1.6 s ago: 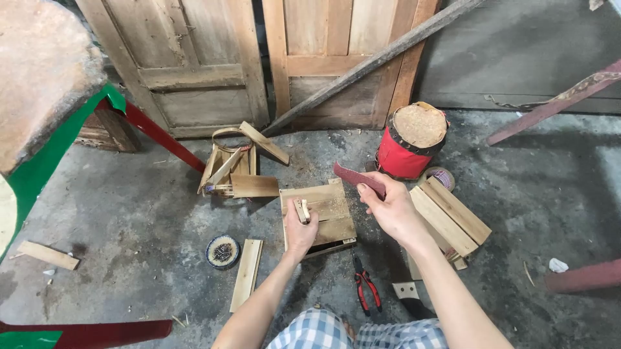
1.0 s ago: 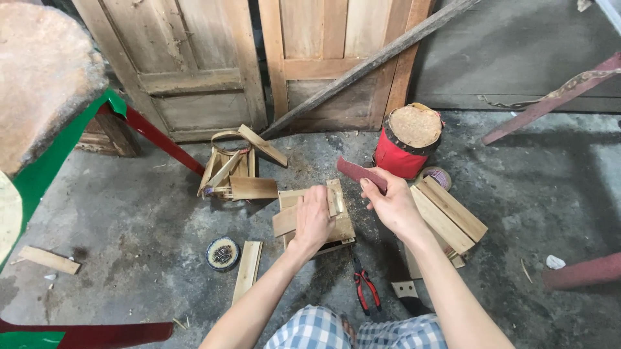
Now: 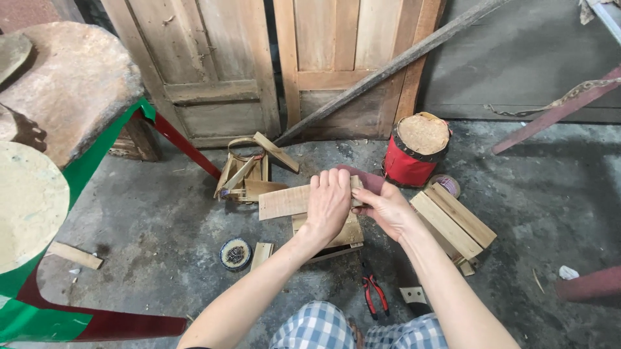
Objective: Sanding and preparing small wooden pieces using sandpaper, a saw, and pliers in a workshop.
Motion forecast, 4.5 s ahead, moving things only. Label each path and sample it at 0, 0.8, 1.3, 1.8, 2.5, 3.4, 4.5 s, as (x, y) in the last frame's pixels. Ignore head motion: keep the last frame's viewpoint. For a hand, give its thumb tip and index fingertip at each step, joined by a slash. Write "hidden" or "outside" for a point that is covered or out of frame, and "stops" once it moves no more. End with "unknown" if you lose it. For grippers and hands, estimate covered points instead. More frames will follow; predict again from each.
maroon sandpaper sheet: (363, 179) (366, 162) (366, 163) (366, 160) (357, 164) hidden (360, 183)
wide flat wooden slats: (307, 199) (332, 179) (338, 191) (335, 185) (320, 184) (313, 193) (304, 193)
left hand: (344, 189)/(343, 185) (263, 186)/(272, 166) (276, 194)/(287, 182) (273, 188)/(284, 177) (269, 180)/(276, 173) (274, 201)/(280, 204) (315, 227)/(310, 172)
right hand: (346, 190)/(349, 178) (381, 175)/(381, 174) (386, 178)/(383, 175) (385, 174)/(383, 170) (361, 175)/(367, 176) (346, 180)/(348, 180) (338, 185)/(342, 185)

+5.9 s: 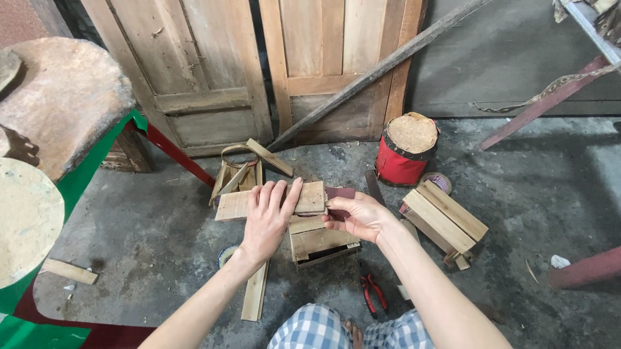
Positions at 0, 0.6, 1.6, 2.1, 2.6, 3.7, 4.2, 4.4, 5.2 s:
maroon sandpaper sheet: (340, 197) (343, 190) (353, 184) (357, 184) (357, 183) (351, 175) stops
wide flat wooden slats: (271, 202) (269, 204) (254, 280) (257, 278) (256, 281) (251, 286) stops
left hand: (281, 201)/(299, 180) (277, 206)/(290, 181) (256, 288)/(243, 269) (248, 277)/(249, 261) (266, 292)/(248, 272) (251, 202)/(243, 204) (245, 204)/(245, 202) (244, 204)/(243, 203) (232, 272)/(237, 267)
right hand: (325, 205)/(323, 199) (342, 206)/(340, 196) (356, 195)/(355, 191) (359, 196)/(358, 193) (360, 196)/(356, 188) (354, 189)/(351, 183) stops

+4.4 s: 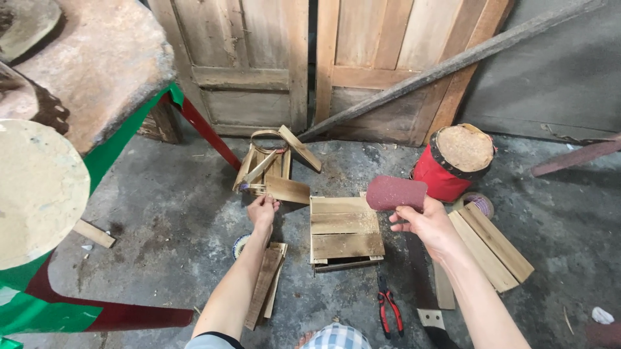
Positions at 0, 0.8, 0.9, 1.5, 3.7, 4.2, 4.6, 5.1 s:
maroon sandpaper sheet: (396, 194) (397, 192) (407, 189) hidden (465, 296) (498, 306) (527, 315) (569, 328)
narrow pale wooden strip: hidden hidden hidden hidden hidden hidden (515, 307) (571, 278)
slatted wooden basket with pink trim: (490, 247) (490, 247) (490, 247) (490, 247) (495, 251) (491, 257) (480, 256) (480, 256)
left hand: (270, 196)/(268, 194) (250, 266)/(255, 261) (250, 273)/(255, 269) (252, 290)/(255, 285) unknown
right hand: (397, 210)/(394, 201) (399, 207)/(395, 202) (409, 204)/(407, 202) (495, 339)/(489, 327) (481, 288)/(472, 290) (485, 296)/(493, 299) (509, 313)/(525, 316) (544, 328)/(556, 324)

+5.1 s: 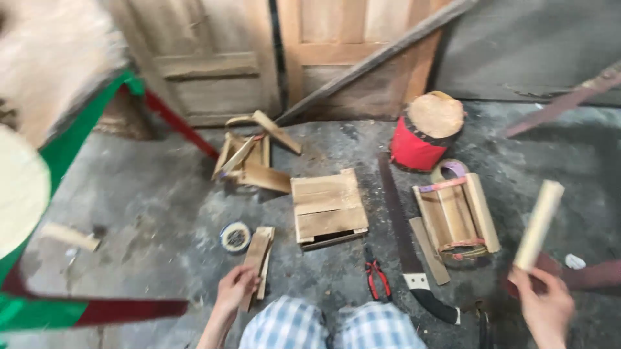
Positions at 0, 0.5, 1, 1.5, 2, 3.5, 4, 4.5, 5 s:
maroon sandpaper sheet: (539, 271) (275, 187) (340, 162) (300, 221) (298, 210) (350, 135) (349, 142) (327, 156) (302, 179)
narrow pale wooden strip: (539, 225) (228, 184) (255, 207) (308, 180) (308, 182) (313, 180) (312, 178) (311, 176) (301, 172)
left hand: (252, 273)/(255, 269) (238, 189)/(244, 172) (255, 197)/(271, 201) (305, 174)/(320, 186) (304, 173)/(315, 186) (316, 166)/(325, 180) (319, 163)/(323, 176) (317, 164)/(318, 175) (300, 164)/(303, 177)
right hand: (517, 274)/(528, 269) (276, 224)/(280, 206) (348, 177)/(371, 123) (307, 229)/(284, 220) (303, 221)/(288, 209) (340, 156)/(338, 152) (310, 210)/(291, 196) (334, 185)/(310, 164) (316, 193)/(292, 182)

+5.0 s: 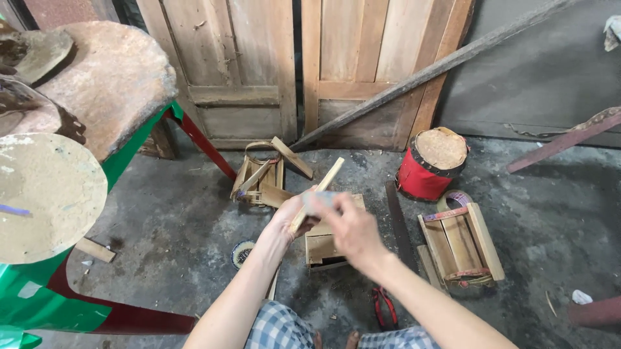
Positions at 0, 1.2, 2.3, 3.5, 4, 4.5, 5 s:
maroon sandpaper sheet: (318, 202) (341, 184) (310, 220) (370, 177) (362, 176) (364, 178) (343, 193)
narrow pale wooden strip: (316, 196) (323, 200) (317, 196) (323, 204) (321, 204) (322, 209) (326, 201)
left hand: (316, 188)/(318, 201) (323, 188)/(333, 196) (317, 190)/(329, 199) (326, 193)/(334, 204) (324, 192)/(331, 203) (328, 193)/(335, 205) (327, 190)/(334, 199)
right hand: (331, 215)/(309, 204) (345, 207)/(326, 193) (318, 222)/(297, 220) (323, 219)/(299, 219) (375, 190)/(358, 177) (370, 191)/(353, 178) (354, 208)/(336, 193)

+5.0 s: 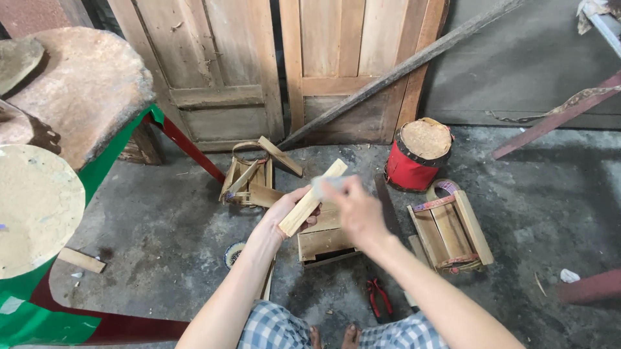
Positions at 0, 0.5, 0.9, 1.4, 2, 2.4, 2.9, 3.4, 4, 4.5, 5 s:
maroon sandpaper sheet: (328, 188) (303, 214) (306, 210) (371, 163) (349, 168) (309, 195) (297, 211) (316, 206) (329, 192) (328, 194) (322, 203)
left hand: (313, 186)/(321, 196) (311, 185)/(319, 195) (307, 184)/(318, 195) (312, 188)/(321, 201) (317, 196)/(325, 188) (304, 198)/(312, 194) (311, 193)/(316, 186) (309, 181)/(315, 181) (306, 183)/(318, 176) (311, 196)/(322, 194) (309, 192)/(319, 187)
right hand: (340, 202)/(321, 189) (317, 221)/(290, 213) (317, 215)/(296, 210) (381, 183)/(367, 164) (358, 183)/(343, 168) (318, 204)/(305, 197) (312, 220)/(289, 207) (324, 212)/(299, 202) (343, 195)/(320, 187) (340, 198)/(316, 189) (329, 208)/(311, 203)

